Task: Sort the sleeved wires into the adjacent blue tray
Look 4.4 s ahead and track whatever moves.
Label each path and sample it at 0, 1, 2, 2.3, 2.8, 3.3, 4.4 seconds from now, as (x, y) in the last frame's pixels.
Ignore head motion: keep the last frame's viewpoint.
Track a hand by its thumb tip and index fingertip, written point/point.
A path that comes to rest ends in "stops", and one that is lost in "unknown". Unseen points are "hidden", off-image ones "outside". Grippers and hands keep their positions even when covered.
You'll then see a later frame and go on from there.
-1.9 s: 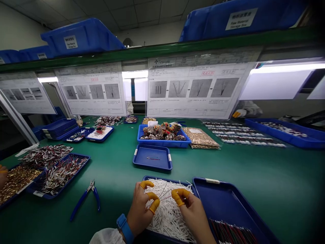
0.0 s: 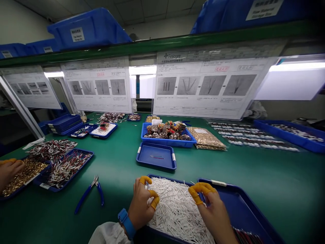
right hand: (185, 194)/(183, 194) (178, 197)/(175, 194) (179, 197)/(179, 187) (181, 192)/(179, 187) (177, 196)/(175, 189) (179, 195)/(177, 187) (176, 207)/(172, 196)

